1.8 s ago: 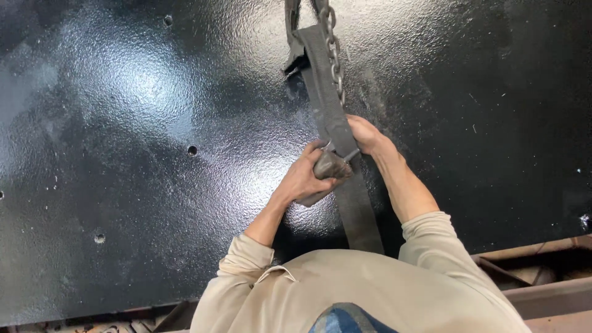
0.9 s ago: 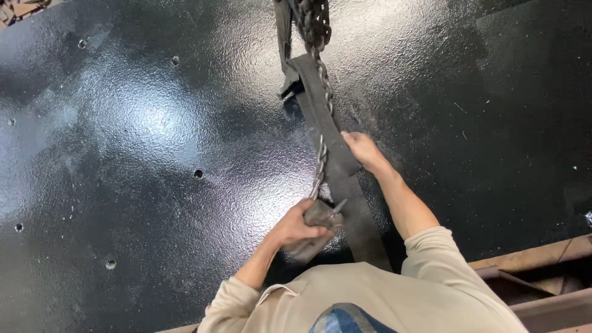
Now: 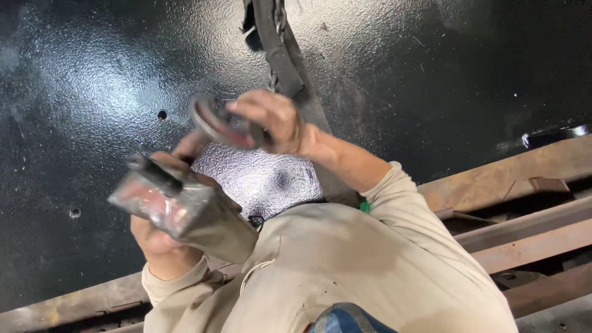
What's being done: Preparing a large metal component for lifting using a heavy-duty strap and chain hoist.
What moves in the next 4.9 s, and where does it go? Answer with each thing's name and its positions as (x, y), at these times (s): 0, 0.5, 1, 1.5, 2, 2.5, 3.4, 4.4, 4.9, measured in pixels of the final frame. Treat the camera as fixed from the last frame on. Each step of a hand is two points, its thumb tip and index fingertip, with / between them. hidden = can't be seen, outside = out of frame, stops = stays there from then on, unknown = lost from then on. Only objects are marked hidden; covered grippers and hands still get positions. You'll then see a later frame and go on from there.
plastic-wrapped hoist remote control: (187, 215) (279, 111) (273, 118) (260, 151) (270, 152) (272, 161) (287, 168) (286, 170) (287, 176)
grey lifting strap: (301, 88) (301, 88) (301, 88) (269, 41) (286, 80) (292, 88) (306, 66) (312, 73) (313, 69)
hoist chain with hook: (236, 120) (247, 32) outside outside hidden hidden hidden hidden hidden
left hand: (188, 232)/(193, 168) (267, 88)/(273, 72) (258, 100)/(264, 93) (245, 132)/(251, 131) (258, 132)/(264, 131) (263, 141)/(268, 142) (277, 144)/(285, 147) (276, 148)/(283, 151) (274, 152)/(281, 154)

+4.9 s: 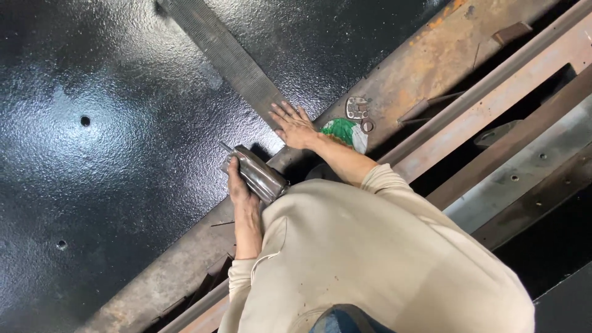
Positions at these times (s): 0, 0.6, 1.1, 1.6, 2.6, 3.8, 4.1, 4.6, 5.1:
plastic-wrapped hoist remote control: (258, 175) (229, 190) (227, 188) (226, 188) (217, 188) stops
grey lifting strap: (227, 57) (258, 52) (259, 50) (255, 45) (260, 60) (259, 58) (261, 58) (265, 65) (270, 67)
left hand: (234, 159)/(242, 155) (208, 178)/(215, 175) (207, 175)/(212, 175) (206, 177)/(208, 176) (199, 179)/(200, 177) (201, 180)/(202, 178) (201, 181)/(202, 179) (200, 179)/(202, 176) (200, 176)/(203, 174)
right hand: (278, 131)/(271, 111) (289, 117)/(293, 90) (291, 120)/(295, 89) (288, 120)/(290, 91) (282, 117)/(283, 86) (284, 116)/(283, 85) (284, 115)/(284, 85) (284, 118)/(294, 79) (288, 115)/(295, 77)

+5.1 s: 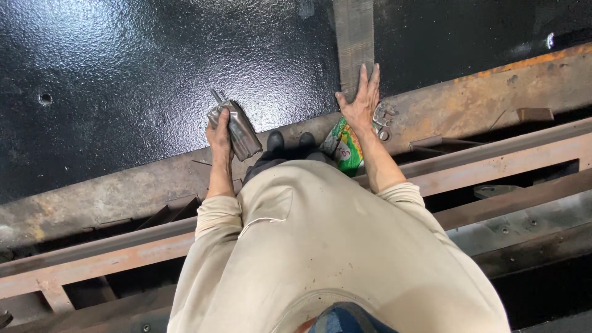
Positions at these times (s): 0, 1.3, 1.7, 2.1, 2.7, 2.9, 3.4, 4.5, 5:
plastic-wrapped hoist remote control: (237, 130) (240, 131) (246, 130) (249, 134) (246, 132) (246, 133) (247, 131) (252, 134) (251, 135)
grey lifting strap: (354, 41) (357, 41) (365, 34) (366, 34) (363, 40) (362, 38) (364, 38) (373, 34) (373, 35)
left hand: (225, 112)/(227, 111) (228, 114)/(229, 112) (233, 114)/(234, 111) (236, 116)/(235, 113) (233, 116)/(233, 115) (233, 116)/(234, 114) (234, 115)/(235, 113) (241, 117)/(240, 114) (240, 118)/(241, 115)
right hand: (337, 96)/(366, 64) (341, 95)/(370, 62) (348, 97)/(379, 64) (350, 98)/(379, 66) (346, 98)/(375, 64) (346, 98)/(375, 63) (347, 97)/(374, 64) (354, 94)/(382, 60) (354, 96)/(381, 61)

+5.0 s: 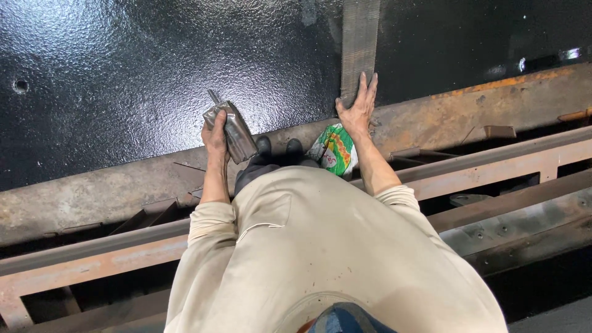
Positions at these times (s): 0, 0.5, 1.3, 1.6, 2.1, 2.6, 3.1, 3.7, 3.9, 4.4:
plastic-wrapped hoist remote control: (232, 132) (233, 132) (232, 133) (232, 133) (233, 133) (233, 133) (233, 134) (237, 141) (239, 140) (243, 143)
grey lifting strap: (359, 46) (364, 46) (366, 49) (368, 50) (368, 54) (373, 56) (382, 58) (438, 65) (448, 60) (456, 54)
left hand: (222, 113)/(222, 111) (223, 114)/(223, 112) (221, 115)/(222, 114) (221, 115)/(222, 113) (222, 115)/(222, 113) (223, 115)/(223, 113) (222, 118)/(223, 116) (224, 124)/(225, 119) (227, 124)/(228, 122) (232, 124)/(232, 122)
right hand: (337, 102)/(365, 72) (338, 102)/(366, 72) (339, 101)/(367, 72) (339, 101)/(367, 71) (340, 102)/(368, 72) (340, 101)/(369, 71) (342, 102)/(371, 72) (347, 110)/(379, 82) (348, 111)/(379, 84) (350, 109)/(384, 80)

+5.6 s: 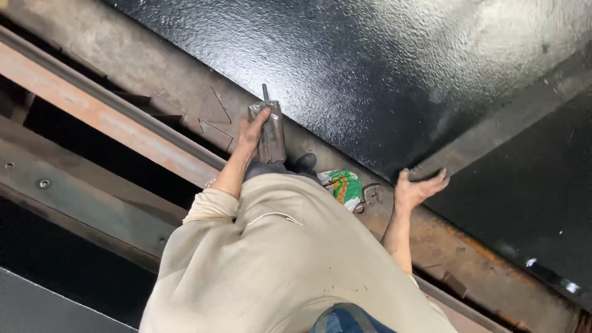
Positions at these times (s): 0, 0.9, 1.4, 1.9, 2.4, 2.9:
plastic-wrapped hoist remote control: (268, 132) (165, 151) (167, 125) (150, 74) (198, 85) (206, 82)
grey lifting strap: (504, 118) (384, 187) stops
left hand: (267, 111)/(270, 111) (145, 137)/(154, 135) (146, 104)/(156, 105) (132, 45)/(147, 49) (198, 55)/(208, 60) (222, 56)/(230, 64)
right hand: (406, 169)/(448, 169) (300, 131)/(317, 115) (292, 102)/(306, 86) (300, 138)/(312, 135) (295, 163)/(307, 162) (272, 160)/(283, 164)

